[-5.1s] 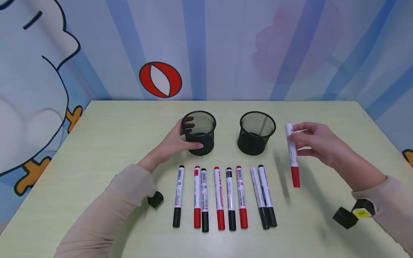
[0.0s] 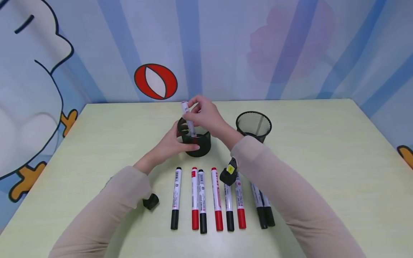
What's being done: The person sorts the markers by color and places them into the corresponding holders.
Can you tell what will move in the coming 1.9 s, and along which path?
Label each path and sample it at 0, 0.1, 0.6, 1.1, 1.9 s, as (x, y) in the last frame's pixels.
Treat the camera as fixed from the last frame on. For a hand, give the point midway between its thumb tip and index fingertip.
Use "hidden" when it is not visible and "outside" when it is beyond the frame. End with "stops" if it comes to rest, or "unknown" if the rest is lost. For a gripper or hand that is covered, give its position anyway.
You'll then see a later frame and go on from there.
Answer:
right hand: (188, 113) (187, 114) (184, 121) (184, 120) (206, 110)

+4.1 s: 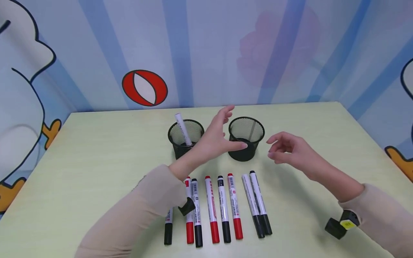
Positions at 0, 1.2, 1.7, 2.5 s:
white marker with black cap and black end: (261, 203) (261, 203) (260, 202) (267, 195)
left hand: (237, 125) (238, 133) stops
right hand: (263, 149) (250, 170) (248, 172) (253, 166)

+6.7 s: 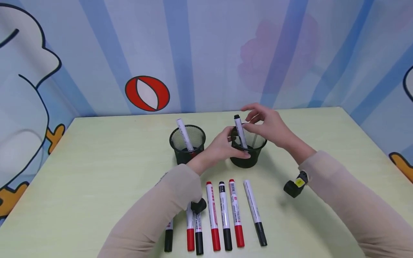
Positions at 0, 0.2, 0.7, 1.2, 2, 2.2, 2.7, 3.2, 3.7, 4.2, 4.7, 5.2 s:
white marker with black cap and white end: (255, 212) (255, 212) (255, 212) (255, 212) (255, 212) (255, 212) (255, 212) (255, 212) (255, 212) (257, 214) (264, 207) (270, 194)
right hand: (238, 119) (242, 118) (248, 123) (254, 132) (253, 151) (251, 156) (249, 172) (247, 177) (243, 181) (241, 185) (247, 178) (256, 166)

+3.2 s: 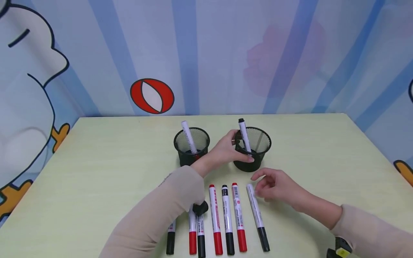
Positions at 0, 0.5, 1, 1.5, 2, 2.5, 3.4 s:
white marker with black cap and white end: (257, 217) (257, 217) (260, 217) (267, 211) (273, 198) (278, 177) (284, 139)
right hand: (250, 181) (245, 184) (244, 188) (250, 182) (259, 169) (268, 151) (278, 118)

